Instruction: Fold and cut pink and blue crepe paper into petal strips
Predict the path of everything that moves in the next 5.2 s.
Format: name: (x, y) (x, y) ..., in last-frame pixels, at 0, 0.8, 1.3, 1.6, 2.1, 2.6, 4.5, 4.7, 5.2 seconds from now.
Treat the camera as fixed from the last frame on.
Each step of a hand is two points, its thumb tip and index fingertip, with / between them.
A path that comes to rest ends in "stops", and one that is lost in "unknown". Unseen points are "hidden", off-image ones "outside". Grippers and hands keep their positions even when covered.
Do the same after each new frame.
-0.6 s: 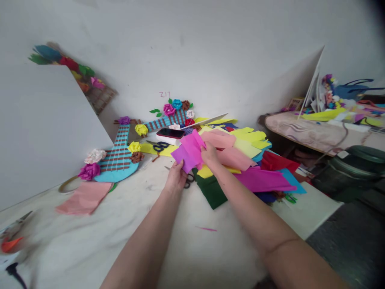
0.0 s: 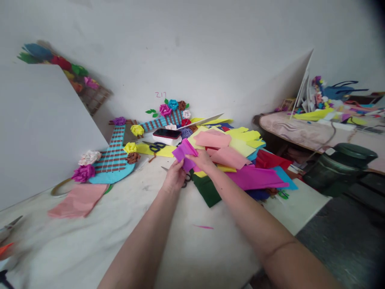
small bright pink crepe paper piece: (188, 149) (209, 152) (222, 139) (220, 139) (217, 138) (203, 150) (211, 133) (208, 132) (198, 144)
peach crepe paper sheet: (229, 157) (236, 158) (212, 137) (209, 140) (204, 146) (201, 142) (213, 149) (209, 152) (211, 142)
small red crepe paper piece: hidden hidden (217, 148) (211, 153) (200, 161) (200, 162) (200, 157) (197, 159) (201, 160)
left hand: (185, 160)/(185, 155) (212, 185)/(210, 175) (207, 170)/(206, 166) (203, 153)/(205, 155) (195, 159)/(196, 156) (197, 161)/(197, 157) (197, 161)/(193, 158) (196, 160)/(194, 158) (198, 158)/(198, 155)
right hand: (186, 155)/(188, 151) (210, 161)/(215, 150) (221, 143)/(221, 140) unknown

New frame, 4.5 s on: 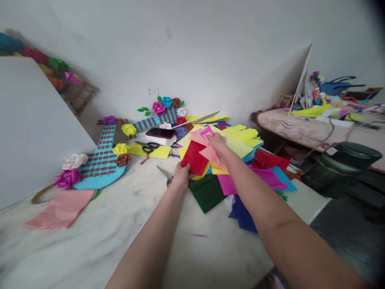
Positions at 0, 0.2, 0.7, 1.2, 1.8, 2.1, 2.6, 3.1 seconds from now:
small bright pink crepe paper piece: (206, 132) (203, 131) (193, 144) (196, 140) stops
peach crepe paper sheet: (209, 149) (204, 153) (207, 142) stops
small red crepe paper piece: (195, 158) (192, 160) (196, 161) (193, 151) (196, 145) (189, 154) (184, 160) (184, 160)
left hand: (191, 162)/(188, 159) (191, 161)/(189, 159) (192, 159)/(193, 156) (183, 155)/(182, 152) (186, 163)/(183, 159) (183, 163)/(180, 160) (210, 158)/(204, 151) (232, 168)/(221, 154)
right hand: (209, 134)/(210, 135) (205, 137)/(204, 138) (196, 146)/(197, 139) (197, 154)/(190, 148) (201, 147)/(195, 141) (195, 158)/(188, 151) (209, 164)/(202, 155) (249, 157)/(242, 152)

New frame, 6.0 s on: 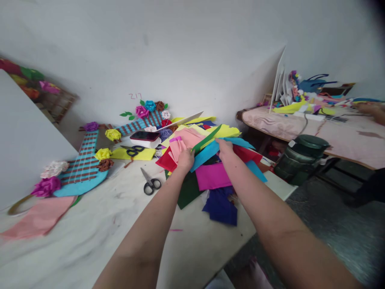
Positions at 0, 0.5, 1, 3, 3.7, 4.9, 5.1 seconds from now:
long blue crepe paper strip: (206, 153) (215, 139) (213, 114) (179, 145) (180, 146) (174, 149) (174, 148)
pale yellow crepe paper sheet: (203, 134) (199, 134) (211, 147) hidden (212, 144) (203, 133) (203, 132)
small blue crepe paper scrap: hidden hidden hidden hidden hidden (210, 144) (201, 151)
left hand: (194, 150)/(193, 152) (195, 151)/(194, 154) (203, 162)/(198, 154) (154, 159)/(148, 152) (211, 163)/(208, 155) (193, 145)/(192, 145) (192, 145)/(192, 145)
right hand: (216, 140)/(216, 142) (222, 125)/(221, 126) (216, 104)/(216, 109) (202, 139)/(204, 141) unknown

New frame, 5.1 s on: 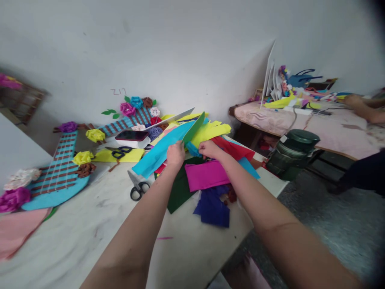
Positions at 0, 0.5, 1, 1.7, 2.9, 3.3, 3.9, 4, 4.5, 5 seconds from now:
long blue crepe paper strip: (164, 148) (167, 147) (167, 147) (166, 148) (173, 146) stops
wide blue crepe paper sheet: (248, 168) (248, 168) (248, 168) (248, 168) (248, 168) (245, 161) (246, 160) (247, 160) (239, 147) (220, 147)
pale yellow crepe paper sheet: (194, 129) (198, 137) (197, 136) (197, 136) (204, 143) stops
large red crepe paper piece: (235, 149) (235, 149) (235, 149) (235, 149) (227, 153) (227, 149) (231, 147) (232, 147) (229, 141) (225, 146)
right hand: (200, 151)/(199, 153) (193, 160)/(189, 160) (216, 152)/(210, 148) (212, 146)/(211, 144) (231, 149)/(234, 145) (228, 140)/(229, 141) (228, 152)/(225, 147) (233, 155)/(230, 149) (228, 134)/(227, 127) (218, 136)/(215, 140)

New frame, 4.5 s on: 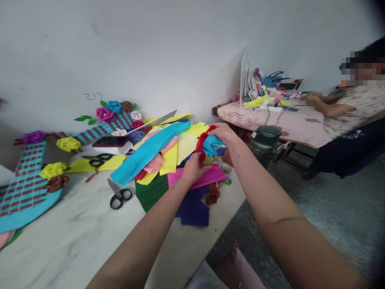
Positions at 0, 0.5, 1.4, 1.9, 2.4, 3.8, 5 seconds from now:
wide blue crepe paper sheet: (212, 145) (189, 148) (139, 140) (120, 168) (122, 189) (136, 186) (142, 186)
large red crepe paper piece: (203, 140) (199, 145) (200, 143) (193, 154) (193, 152) hidden (198, 150)
left hand: (211, 165)/(202, 153) (191, 146)/(193, 150) (85, 121)/(98, 123) (55, 168)/(66, 169) (144, 168)/(136, 155) (198, 188)/(193, 168) (111, 199)/(104, 190)
right hand: (208, 134)/(207, 127) (198, 136)/(196, 140) (199, 139)/(199, 143) (189, 142)/(195, 142) (185, 156)/(192, 148) unknown

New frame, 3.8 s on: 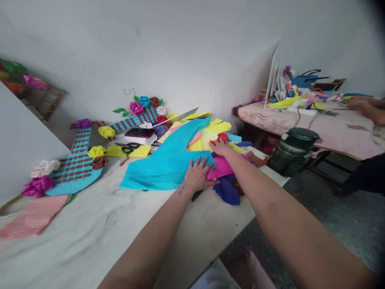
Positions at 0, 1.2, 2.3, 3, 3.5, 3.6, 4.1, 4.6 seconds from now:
wide blue crepe paper sheet: (167, 171) (176, 169) (159, 176) (154, 178) (147, 179) (146, 180) (143, 184) (140, 190)
left hand: (219, 183)/(214, 164) (141, 181)/(135, 172) (114, 183)/(119, 178) (106, 190)/(114, 182) (95, 191)/(101, 187) (92, 190)/(98, 185) (87, 195)/(91, 187) (74, 193)/(88, 188)

